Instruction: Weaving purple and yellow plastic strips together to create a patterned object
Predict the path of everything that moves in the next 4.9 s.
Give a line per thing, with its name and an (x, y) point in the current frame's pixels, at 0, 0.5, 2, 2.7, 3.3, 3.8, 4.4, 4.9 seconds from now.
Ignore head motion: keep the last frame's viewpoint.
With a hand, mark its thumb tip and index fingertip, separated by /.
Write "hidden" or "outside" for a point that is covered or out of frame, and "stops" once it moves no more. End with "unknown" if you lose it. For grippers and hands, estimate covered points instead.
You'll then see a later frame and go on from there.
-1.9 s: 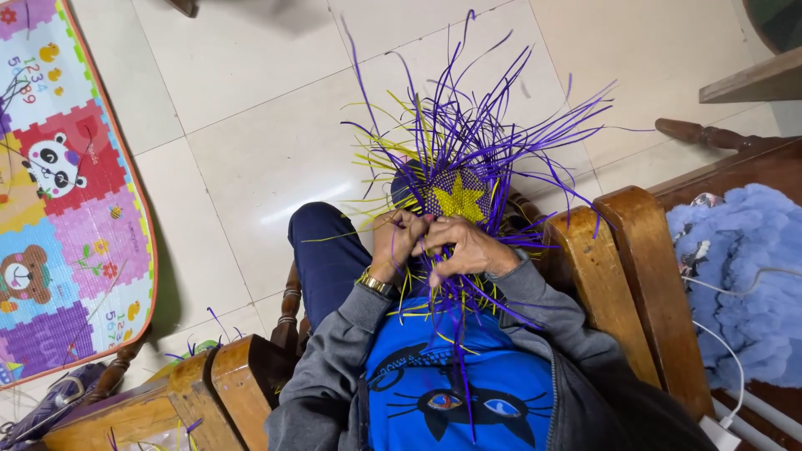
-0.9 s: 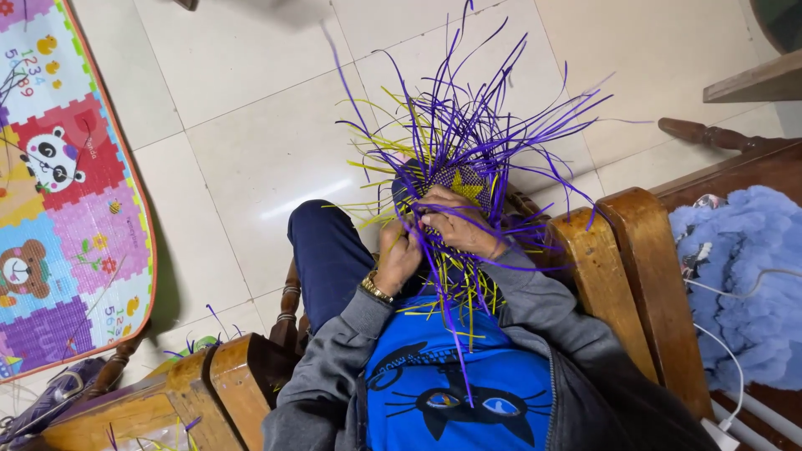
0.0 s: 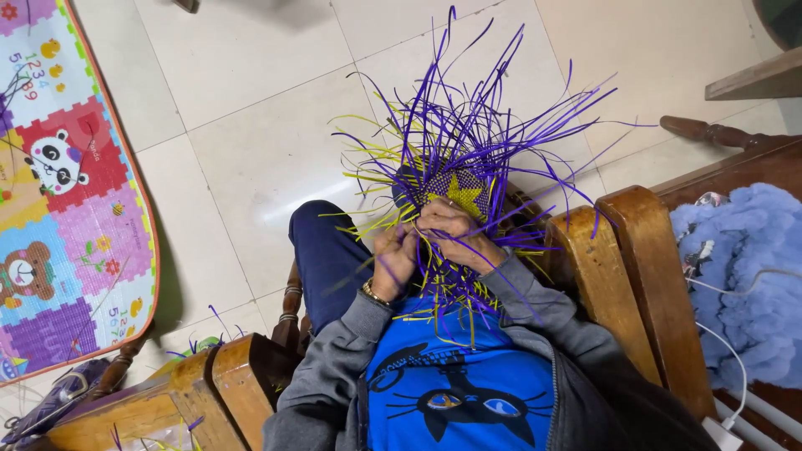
right hand: (419, 230)/(414, 230) (416, 223)/(409, 220) (421, 224)/(418, 227) (423, 225)/(411, 215) (405, 326)/(396, 296) (419, 218)/(410, 213) (415, 214)/(422, 217) (418, 214)/(418, 215)

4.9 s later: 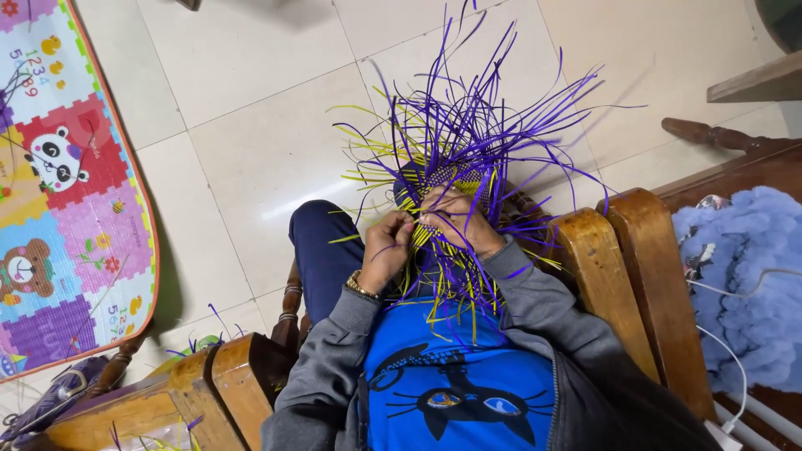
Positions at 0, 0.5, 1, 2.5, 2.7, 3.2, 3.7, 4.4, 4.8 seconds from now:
right hand: (419, 215)/(419, 216) (420, 213)/(421, 213) (421, 214)/(425, 216) (431, 225)/(428, 219) (431, 216)/(427, 219) (423, 215)/(427, 220) (432, 208)/(424, 209) (433, 207)/(421, 203) (426, 217)/(419, 215)

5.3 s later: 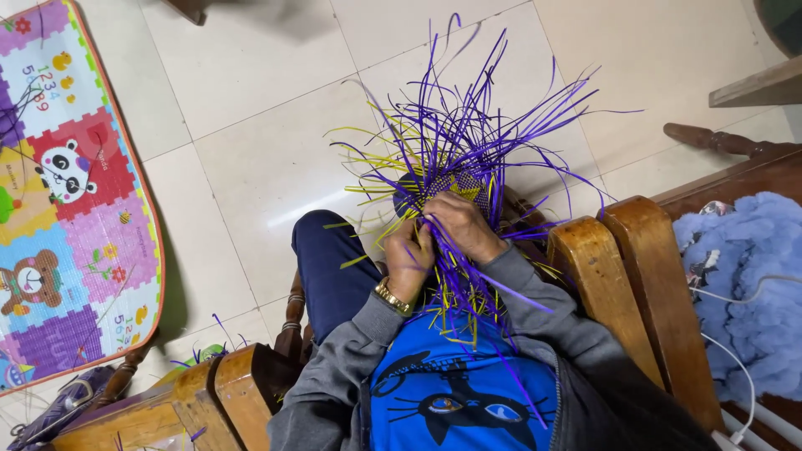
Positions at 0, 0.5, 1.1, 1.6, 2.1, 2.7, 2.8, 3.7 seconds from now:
purple and yellow woven piece with star pattern: (452, 194) (444, 192) (446, 196) (445, 202) (446, 205) (446, 207) (446, 206) (417, 220)
left hand: (424, 226)/(423, 231) (408, 221)/(411, 221) (407, 219)/(413, 223) (407, 213)/(411, 234) (377, 207)/(405, 227) (410, 227)/(409, 237) (411, 224)/(414, 231) (401, 243)/(400, 250)
right hand: (429, 212)/(418, 216) (421, 215)/(414, 212) (421, 237)/(414, 238) (435, 243)/(419, 249) (433, 260)/(433, 275) (436, 260)/(430, 276) (433, 262)/(428, 275) (413, 300)/(426, 289)

